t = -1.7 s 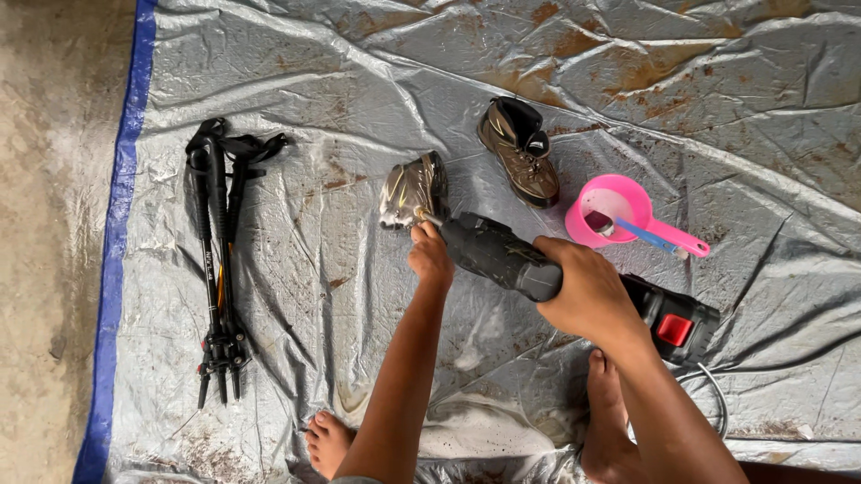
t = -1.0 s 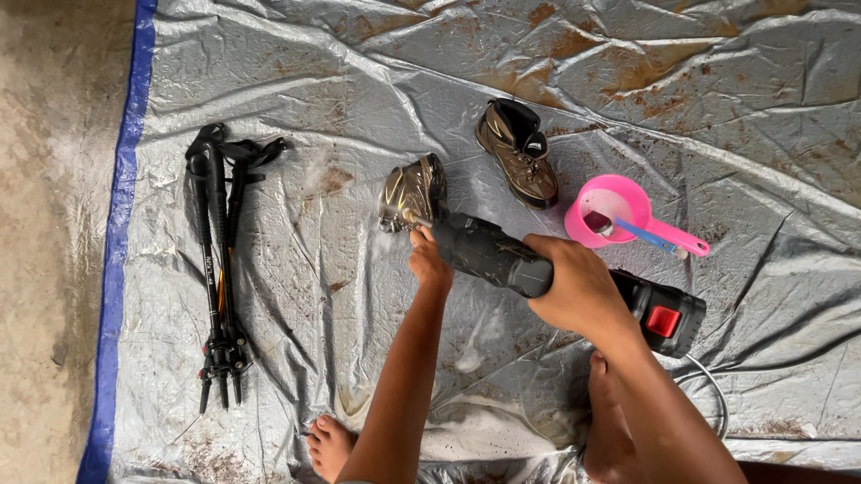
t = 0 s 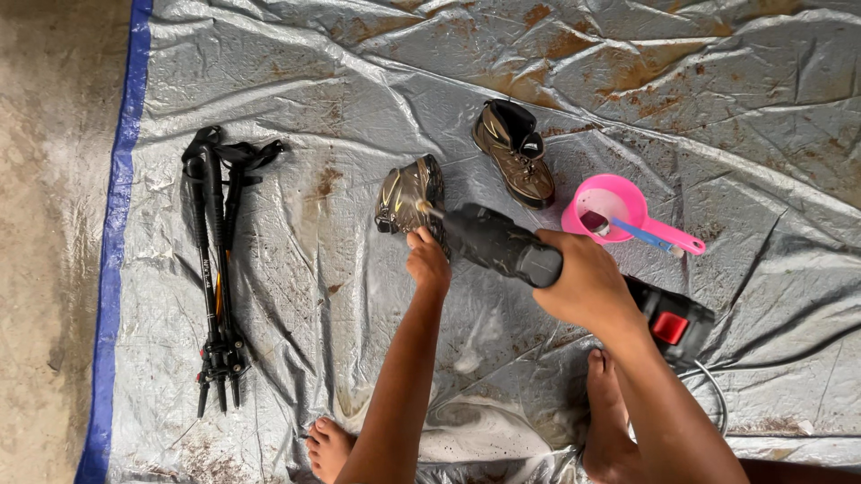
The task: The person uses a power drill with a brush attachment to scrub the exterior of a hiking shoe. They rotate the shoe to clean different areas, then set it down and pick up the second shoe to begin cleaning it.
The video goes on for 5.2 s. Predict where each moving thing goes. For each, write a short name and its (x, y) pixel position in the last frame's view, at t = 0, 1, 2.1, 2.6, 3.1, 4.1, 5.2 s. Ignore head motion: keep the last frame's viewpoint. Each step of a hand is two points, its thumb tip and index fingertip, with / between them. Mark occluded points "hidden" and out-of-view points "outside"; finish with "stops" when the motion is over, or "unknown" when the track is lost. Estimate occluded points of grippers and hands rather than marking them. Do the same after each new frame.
black cordless pressure washer gun with hose: (526, 257) (542, 250) (482, 285) (498, 305) (498, 296) (502, 295) (518, 265)
left hand: (431, 255)/(417, 234) (448, 261)/(417, 231) (422, 236)/(418, 229) (441, 241)/(415, 221) (438, 244)/(416, 218) stops
right hand: (540, 281)/(530, 259) (556, 275)/(549, 259) (500, 307)/(488, 286) (527, 333)/(508, 285) (525, 324)/(507, 272) (528, 320)/(512, 274) (540, 293)/(528, 256)

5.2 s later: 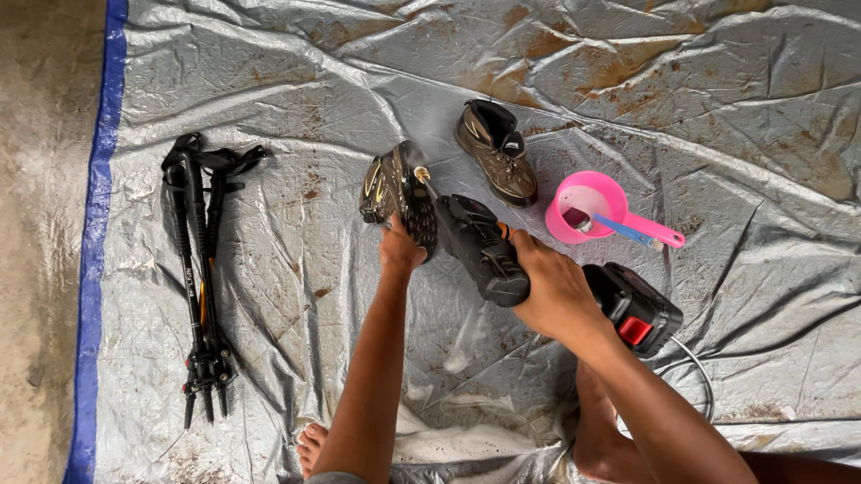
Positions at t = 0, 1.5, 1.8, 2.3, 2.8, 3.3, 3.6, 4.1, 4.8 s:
brown hiking shoe: (400, 195) (408, 225) (408, 221) (408, 218) (397, 218) (395, 211) (399, 207) (412, 208) (403, 203)
black cordless pressure washer gun with hose: (499, 265) (487, 266) (483, 268) (491, 263) (467, 280) (459, 278) (476, 255) (530, 268) (526, 307)
left hand: (420, 250)/(400, 223) (451, 270)/(398, 224) (437, 269)/(401, 219) (430, 274)/(404, 213) (403, 276)/(406, 215) (400, 271)/(406, 218) (447, 272)/(401, 210) (441, 248)/(404, 210) (417, 230)/(391, 192)
right hand: (522, 292)/(509, 255) (506, 292)/(490, 260) (503, 295)/(488, 272) (505, 300)/(495, 273) (481, 309)/(477, 287) (480, 303)/(468, 276) (497, 287)/(487, 262) (549, 292)/(545, 272) (557, 341)/(539, 301)

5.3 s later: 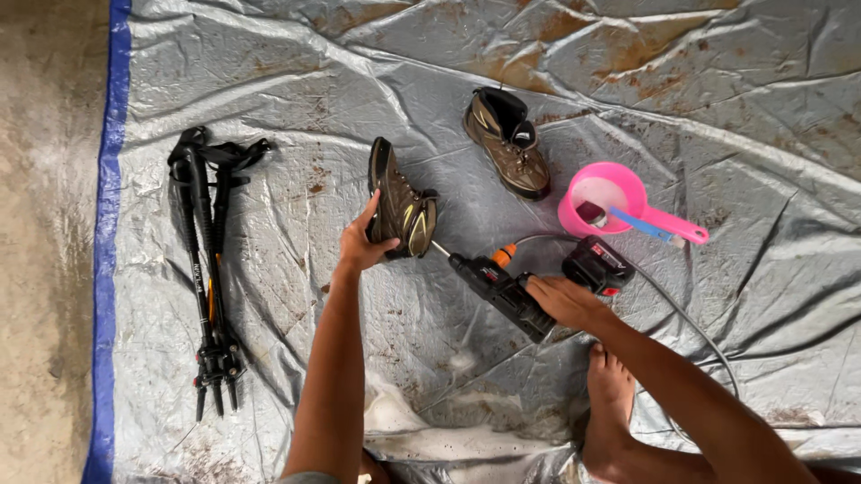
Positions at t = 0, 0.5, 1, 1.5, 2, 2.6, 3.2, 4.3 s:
black cordless pressure washer gun with hose: (518, 296) (489, 283) (489, 285) (492, 283) (487, 282) (488, 284) stops
left hand: (397, 241)/(377, 189) (394, 243)/(387, 195) (405, 269)/(383, 197) (408, 267)/(380, 196) (408, 272)/(375, 199) (409, 271)/(379, 201) (407, 273)/(379, 204) (375, 275)/(382, 205)
right hand: (539, 300)/(527, 286) (511, 282)/(497, 272) (519, 304)/(490, 275) (524, 298)/(494, 273) (524, 298)/(494, 275) (517, 294)/(492, 272) (511, 293)/(493, 276) (519, 301)/(496, 278)

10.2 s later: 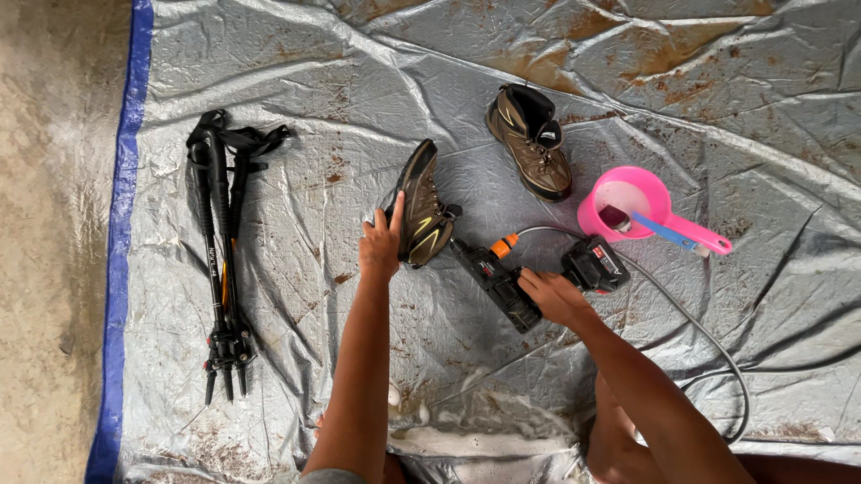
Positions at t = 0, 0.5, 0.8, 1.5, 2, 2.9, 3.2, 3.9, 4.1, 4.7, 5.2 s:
brown hiking shoe: (421, 208) (422, 208) (421, 208) (424, 206) (423, 210) (445, 195) (408, 222) (422, 200) (427, 196) stops
black cordless pressure washer gun with hose: (507, 286) (513, 295) (511, 296) (513, 284) (520, 287) (532, 287) (520, 283) (516, 272) (516, 275) (513, 278) (513, 285)
left hand: (383, 256)/(400, 195) (387, 245)/(401, 194) (383, 249)/(401, 193) (383, 252)/(402, 192) (400, 268)/(401, 201) (456, 185)/(424, 179) (415, 228)/(372, 201) (404, 264)/(387, 196) (399, 263)/(395, 194) (407, 256)/(394, 191) (399, 256)/(392, 190)
right hand: (535, 293)/(515, 277) (539, 292)/(519, 282) (537, 293)/(517, 283) (521, 284)/(531, 284) (542, 298)/(527, 276) (547, 290)/(541, 271) (540, 284)/(530, 272) (536, 275)/(528, 266) (536, 277)/(527, 269) (544, 298)/(522, 271) (545, 302)/(519, 277)

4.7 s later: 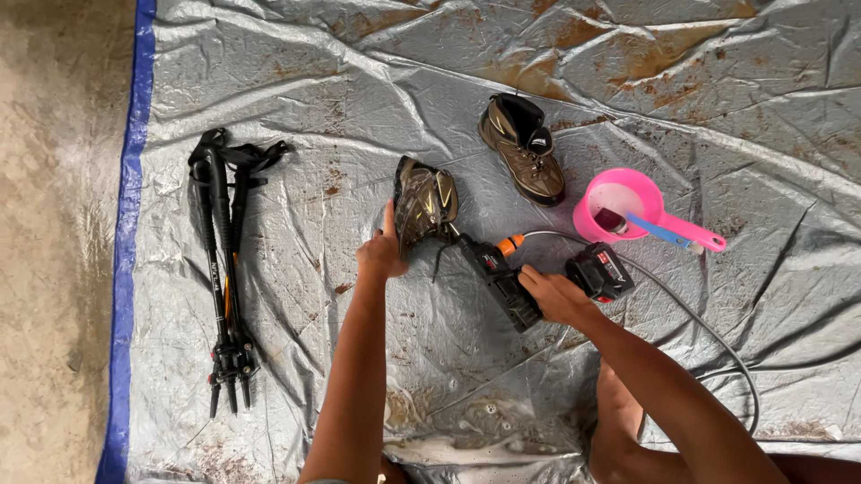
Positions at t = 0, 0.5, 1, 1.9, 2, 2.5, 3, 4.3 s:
right hand: (542, 304)/(519, 278) (542, 308)/(516, 284) (529, 297)/(508, 277) (520, 284)/(515, 275) (519, 284)/(518, 278) (528, 284)/(519, 280) (528, 283)/(530, 279) (533, 315)/(519, 277)

